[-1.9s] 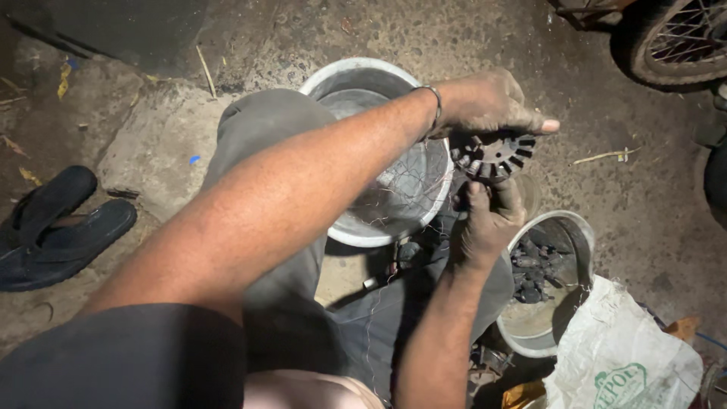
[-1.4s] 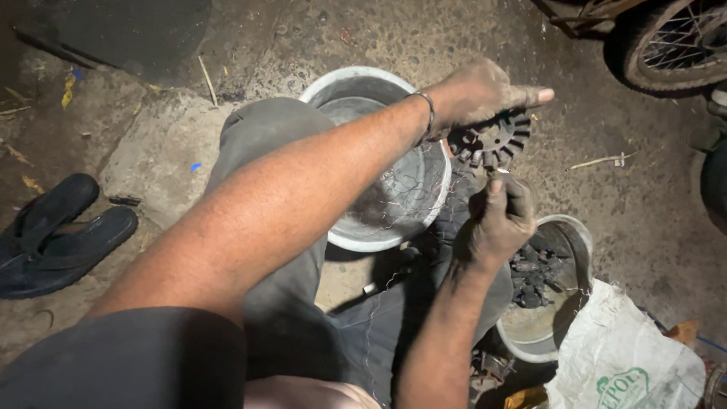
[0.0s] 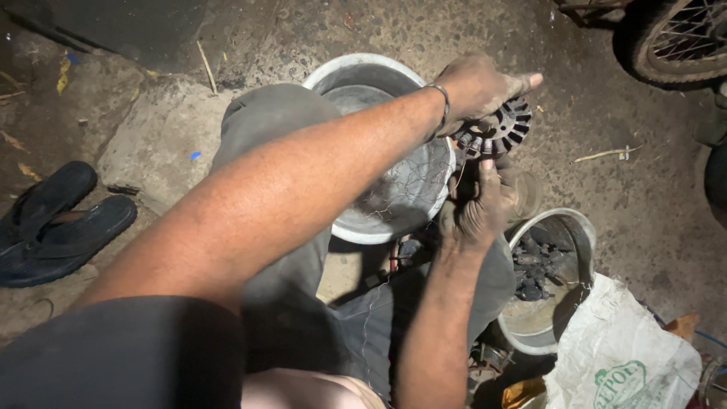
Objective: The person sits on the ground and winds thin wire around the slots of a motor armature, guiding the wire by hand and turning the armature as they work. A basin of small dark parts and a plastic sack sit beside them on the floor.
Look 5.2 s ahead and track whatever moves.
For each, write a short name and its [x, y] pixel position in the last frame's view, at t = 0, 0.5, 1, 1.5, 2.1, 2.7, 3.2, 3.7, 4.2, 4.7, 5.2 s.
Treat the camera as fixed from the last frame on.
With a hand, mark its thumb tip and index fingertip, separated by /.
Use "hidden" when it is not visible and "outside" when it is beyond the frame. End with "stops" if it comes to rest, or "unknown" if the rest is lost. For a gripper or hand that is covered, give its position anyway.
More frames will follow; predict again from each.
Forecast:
round slotted metal armature: [493, 124] [491, 129] [490, 144] [488, 117] [490, 111] [514, 131] [497, 144] [483, 134] [481, 133] [475, 141] [468, 140]
thin copper wire: [460, 176] [455, 185] [423, 187] [450, 188] [423, 172] [463, 187] [428, 186] [425, 177] [417, 180] [421, 172] [420, 181]
left hand: [538, 83]/[491, 103] [533, 85]/[493, 96] [512, 109]/[489, 116] [524, 82]/[469, 100] [518, 68]/[472, 92] [557, 91]/[492, 106] [543, 113]/[481, 117] [521, 98]/[469, 108] [511, 98]/[464, 111] [517, 107]/[465, 107] [506, 110]/[467, 101]
right hand: [487, 160]/[489, 150] [486, 164]/[496, 156] [503, 170]/[485, 173] [509, 179]/[499, 175] [444, 164]/[448, 163] [509, 179]/[512, 168] [503, 189]/[506, 184] [478, 170]/[494, 170] [472, 171]/[484, 168] [476, 177]/[475, 172] [473, 178]/[473, 175]

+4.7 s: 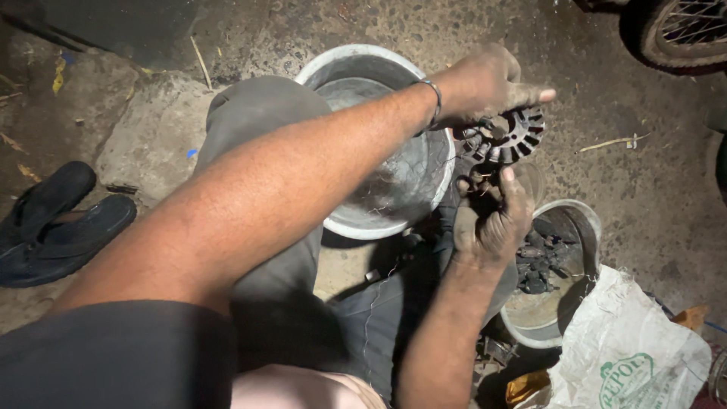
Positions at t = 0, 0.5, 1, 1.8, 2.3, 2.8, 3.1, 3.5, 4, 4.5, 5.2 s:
round slotted metal armature: [503, 133] [496, 132] [507, 89] [508, 102] [501, 116] [502, 99] [502, 100] [501, 110] [501, 102] [502, 105] [500, 99]
thin copper wire: [452, 166] [450, 176] [447, 154] [470, 161] [472, 148] [471, 139] [468, 143] [473, 144] [470, 143] [478, 141] [476, 133]
left hand: [548, 97]/[493, 98] [538, 100]/[496, 92] [533, 44]/[493, 67] [537, 60]/[490, 78] [535, 79]/[487, 87] [533, 58]/[486, 72] [535, 59]/[487, 73] [534, 74]/[489, 83] [533, 61]/[485, 77] [534, 66]/[485, 79] [527, 58]/[487, 79]
right hand: [511, 171]/[510, 166] [507, 172]/[506, 168] [478, 153]/[470, 167] [514, 158]/[520, 147] [505, 164]/[492, 152] [484, 152]/[506, 142] [490, 152]/[509, 141] [500, 150]/[499, 143] [496, 146]/[502, 143] [481, 146]/[486, 138] [481, 141]/[490, 143]

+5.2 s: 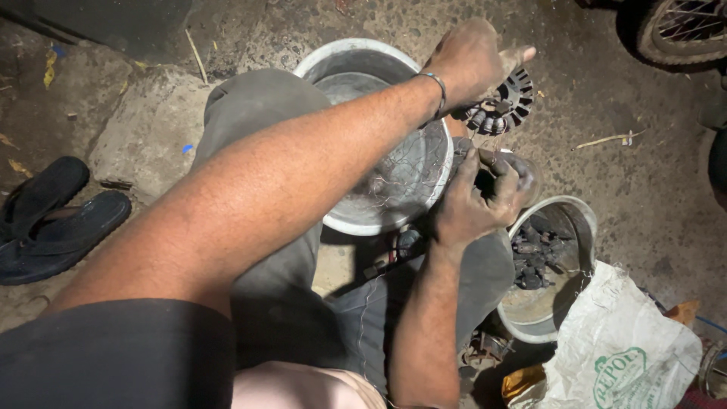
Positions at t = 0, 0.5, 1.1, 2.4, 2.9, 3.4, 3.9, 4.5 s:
round slotted metal armature: [498, 102] [496, 100] [493, 105] [489, 115] [490, 118] [479, 133] [480, 114] [482, 129]
thin copper wire: [468, 145] [465, 148] [460, 148] [455, 168] [465, 162] [447, 181] [448, 161] [454, 171]
left hand: [529, 52]/[482, 78] [528, 48]/[483, 75] [524, 57]/[476, 80] [530, 76]/[482, 78] [525, 73]/[474, 88] [508, 99]/[467, 95] [506, 77]/[472, 89] [516, 92]/[471, 98]
right hand: [475, 155]/[486, 158] [480, 157]/[490, 156] [489, 163]/[493, 161] [490, 167]/[492, 158] [483, 167]/[491, 155] [479, 173]/[479, 172] [471, 172]/[471, 173] [472, 173]/[478, 164]

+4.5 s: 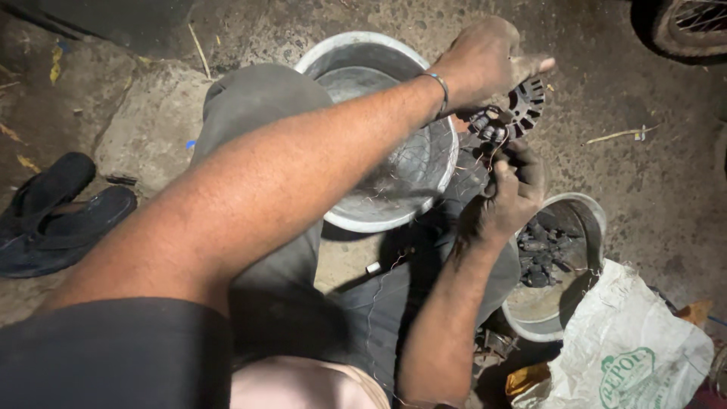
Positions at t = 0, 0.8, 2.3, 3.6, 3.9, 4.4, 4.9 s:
round slotted metal armature: [509, 111] [490, 132] [499, 113] [510, 113] [516, 99] [519, 98] [521, 108]
thin copper wire: [477, 161] [457, 178] [456, 169] [467, 178] [473, 152] [482, 167] [476, 152]
left hand: [553, 64]/[495, 75] [528, 96]/[482, 100] [537, 72]/[501, 69] [552, 68]/[510, 72] [558, 43]/[506, 59] [568, 42]/[520, 48] [570, 52]/[514, 65]
right hand: [499, 163]/[505, 153] [488, 160]/[485, 167] [489, 161]/[486, 160] [521, 172]/[517, 166] [492, 157]/[494, 146] [520, 165]/[519, 162] [508, 149]/[518, 143]

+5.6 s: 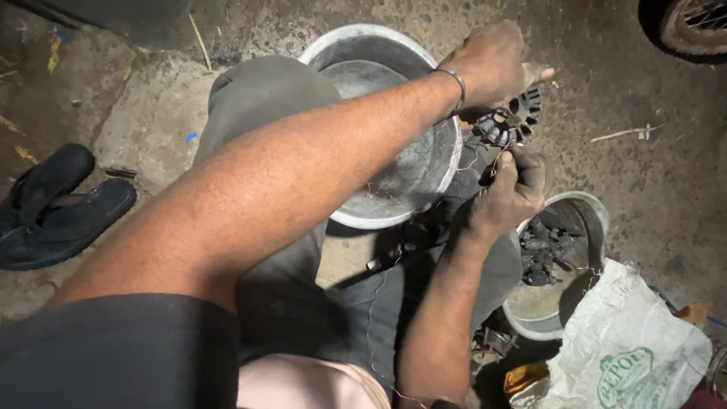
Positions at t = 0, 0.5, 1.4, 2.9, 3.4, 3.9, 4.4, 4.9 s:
round slotted metal armature: [508, 117] [503, 122] [508, 112] [492, 113] [484, 117] [485, 121] [494, 119] [498, 133]
thin copper wire: [470, 162] [478, 183] [465, 156] [450, 154] [455, 152] [447, 157] [454, 161] [458, 167]
left hand: [547, 74]/[501, 78] [543, 82]/[513, 71] [548, 61]/[495, 77] [533, 66]/[484, 78] [526, 72]/[487, 77] [523, 82]/[493, 71] [535, 75]/[487, 86] [546, 112]/[504, 96]
right hand: [504, 157]/[504, 160] [505, 157]/[506, 159] [498, 155]/[496, 173] [477, 154]/[476, 151] [474, 153]/[473, 145] [485, 156]/[485, 152] [480, 155]/[473, 150] [483, 160]/[483, 164]

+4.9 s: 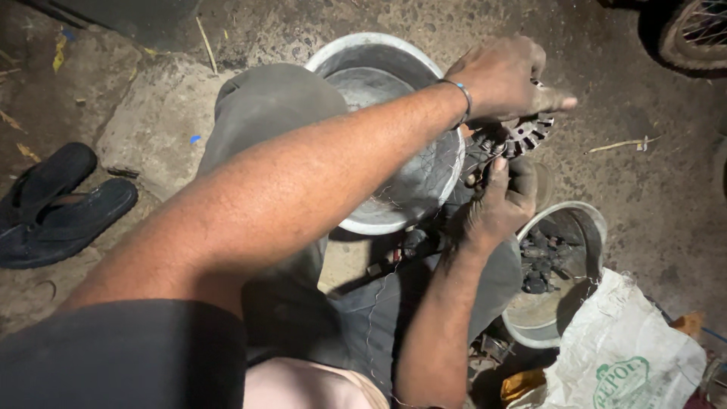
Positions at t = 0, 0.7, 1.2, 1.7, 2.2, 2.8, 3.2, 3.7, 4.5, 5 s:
round slotted metal armature: [516, 130] [515, 135] [509, 135] [518, 122] [520, 114] [521, 117] [515, 125] [522, 105] [522, 121] [515, 117]
thin copper wire: [473, 166] [470, 167] [465, 161] [476, 158] [473, 158] [478, 154] [474, 151] [469, 152] [477, 149] [468, 155]
left hand: [571, 106]/[523, 89] [581, 113]/[509, 100] [569, 107]/[510, 99] [576, 76]/[513, 92] [583, 66]/[532, 52] [581, 68]/[525, 72] [572, 90]/[517, 85] [578, 53]/[525, 47] [578, 77]/[524, 72] [576, 68]/[524, 71]
right hand: [501, 158]/[500, 162] [511, 164]/[506, 167] [500, 162]/[504, 157] [502, 157]/[510, 143] [515, 160]/[517, 148] [501, 152]/[502, 146] [505, 155]/[503, 151] [491, 153]/[488, 144] [500, 155]/[502, 143] [490, 156]/[492, 146]

